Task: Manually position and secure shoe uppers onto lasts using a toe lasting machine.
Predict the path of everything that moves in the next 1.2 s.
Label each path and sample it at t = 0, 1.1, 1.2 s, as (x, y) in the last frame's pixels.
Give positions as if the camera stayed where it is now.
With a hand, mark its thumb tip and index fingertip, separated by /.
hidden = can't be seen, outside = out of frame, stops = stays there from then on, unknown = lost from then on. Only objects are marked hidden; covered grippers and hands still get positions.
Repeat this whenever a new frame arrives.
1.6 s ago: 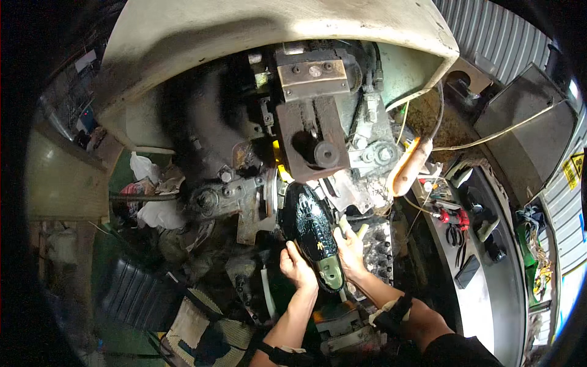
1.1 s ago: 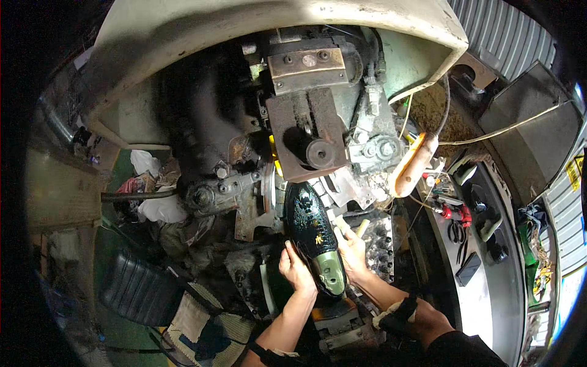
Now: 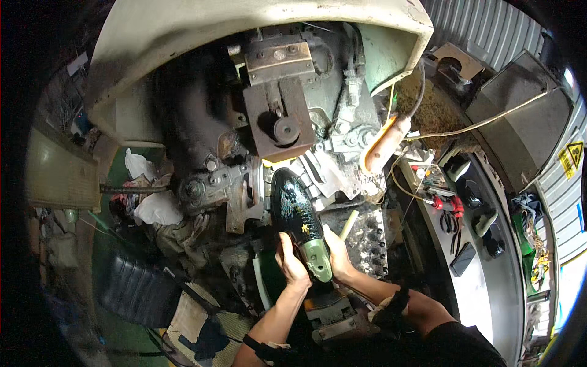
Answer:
left hand: (280, 234)/(294, 226) (259, 318)/(259, 315) (256, 312)/(255, 309)
right hand: (325, 230)/(311, 227) (376, 273)/(377, 274) (384, 271)/(385, 272)

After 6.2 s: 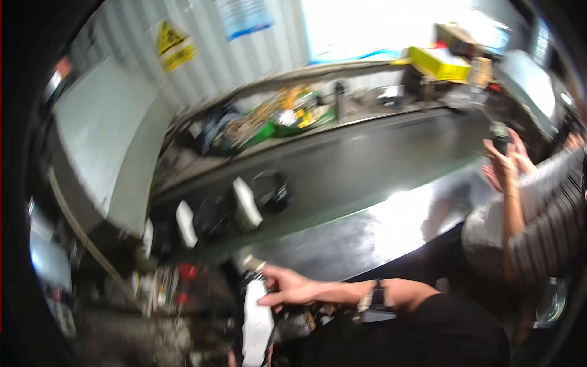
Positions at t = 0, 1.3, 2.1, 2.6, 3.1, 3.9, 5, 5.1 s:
black loafer on a green last: (254, 317) (424, 160) stops
glossy black shoe upper: (271, 191) (271, 191) (308, 195) (354, 242) (357, 239) (337, 240) (314, 275) (313, 274)
green shoe last with white insole: (246, 204) (246, 204) (246, 204) (260, 198) (276, 236) (307, 269) (334, 293) (334, 293)
left hand: outside (291, 286)/(282, 265) (251, 283)/(247, 276) (276, 214)/(251, 208) (267, 262)/(271, 245) (301, 251)/(309, 252) (309, 252)/(293, 252) (304, 251)/(290, 253)
right hand: (261, 303)/(247, 268) (258, 266)/(249, 266) (310, 197)/(315, 195) (363, 253)/(361, 254) (374, 244)/(362, 246) (375, 251)/(365, 250) (337, 307)/(336, 282) (337, 306)/(333, 280)

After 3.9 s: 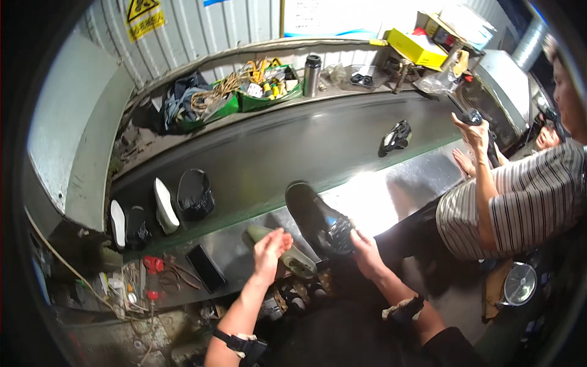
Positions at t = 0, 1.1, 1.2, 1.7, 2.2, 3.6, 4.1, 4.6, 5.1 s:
glossy black shoe upper: (319, 220) (291, 256) (290, 255) (274, 283) outside outside outside outside outside
green shoe last with white insole: (284, 252) (312, 275) (311, 274) (302, 301) outside outside outside outside outside
left hand: (277, 233)/(285, 233) (283, 232)/(265, 233) (277, 232)/(262, 234) (246, 260)/(240, 267) outside outside outside outside outside
right hand: (356, 231)/(344, 230) (316, 290)/(314, 264) (316, 289)/(311, 262) (285, 269)/(285, 250) outside outside outside outside (239, 341)/(240, 340)

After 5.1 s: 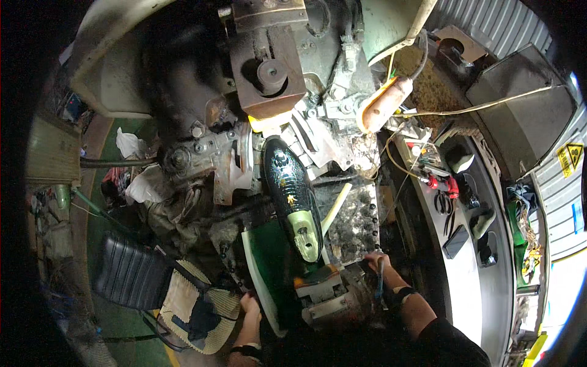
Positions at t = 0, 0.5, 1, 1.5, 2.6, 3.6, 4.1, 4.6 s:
glossy black shoe upper: (286, 182) (286, 182) (274, 178) (279, 183) hidden hidden hidden hidden
glossy black shoe upper: (487, 249) (487, 249) (487, 249) (487, 249) (487, 249) (474, 316) (476, 322) (491, 316)
green shoe last with white insole: (482, 223) (482, 223) (482, 223) (482, 223) (482, 223) (478, 233) (483, 269) (467, 295)
left hand: (251, 292)/(253, 292) (231, 281)/(226, 278) (257, 205)/(276, 197) (322, 227)/(271, 201) (281, 212)/(253, 186) (468, 246)/(466, 226) (469, 270)/(477, 271) (466, 304)/(463, 305)
right hand: (367, 254)/(367, 255) (371, 242)/(374, 245) (306, 190)/(289, 188) (361, 208)/(364, 190) (477, 277)/(474, 286) (455, 331)/(453, 328) (453, 343)/(454, 334) (470, 337)/(470, 332)

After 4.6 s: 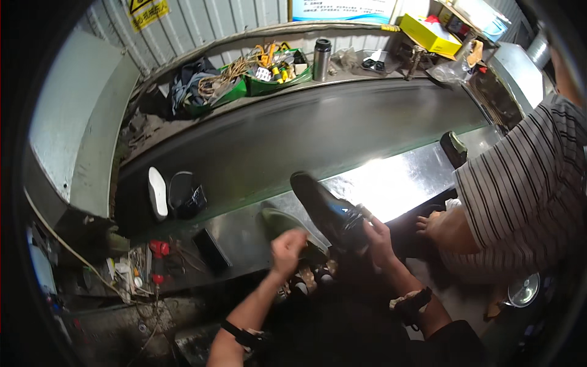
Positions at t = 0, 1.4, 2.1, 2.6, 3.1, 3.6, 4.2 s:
glossy black shoe upper: (328, 213) (294, 240) (232, 322) outside outside outside outside
green shoe last with white insole: (289, 229) (319, 258) (274, 338) outside outside outside outside
left hand: (302, 236)/(305, 232) (280, 216)/(267, 218) (191, 307)/(186, 310) outside outside outside outside
right hand: (363, 223)/(357, 215) (320, 271)/(320, 239) (236, 307)/(228, 298) outside outside outside outside

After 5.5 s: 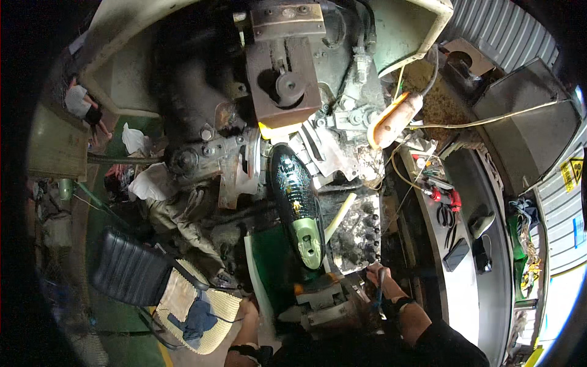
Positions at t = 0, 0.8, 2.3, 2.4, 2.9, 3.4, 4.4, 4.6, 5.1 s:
glossy black shoe upper: hidden hidden (232, 311) (209, 297) outside (511, 366) (502, 336) (493, 358) (507, 359)
green shoe last with white insole: hidden hidden hidden hidden outside (508, 353) (503, 341) (501, 356) outside
glossy black shoe upper: (293, 190) (293, 190) (293, 190) (293, 190) (293, 190) (293, 190) (293, 190) (281, 184) (338, 268)
green shoe last with white insole: (308, 242) (308, 242) (308, 242) (308, 242) (308, 242) (308, 242) (308, 242) (275, 208) hidden
left hand: (248, 296)/(251, 295) (291, 292)/(295, 283) (212, 308)/(196, 283) (181, 304)/(161, 280) (286, 327)/(244, 256) (430, 362)/(473, 340) (345, 232)/(350, 212) (290, 209)/(255, 187) (350, 250)/(332, 229)
right hand: (370, 265)/(368, 267) (392, 267)/(394, 265) (401, 239)/(401, 243) (400, 238)/(398, 234) (392, 324)/(417, 276) (444, 313)/(461, 297) (483, 342)/(483, 343) (490, 355)/(490, 359) (459, 307)/(463, 297)

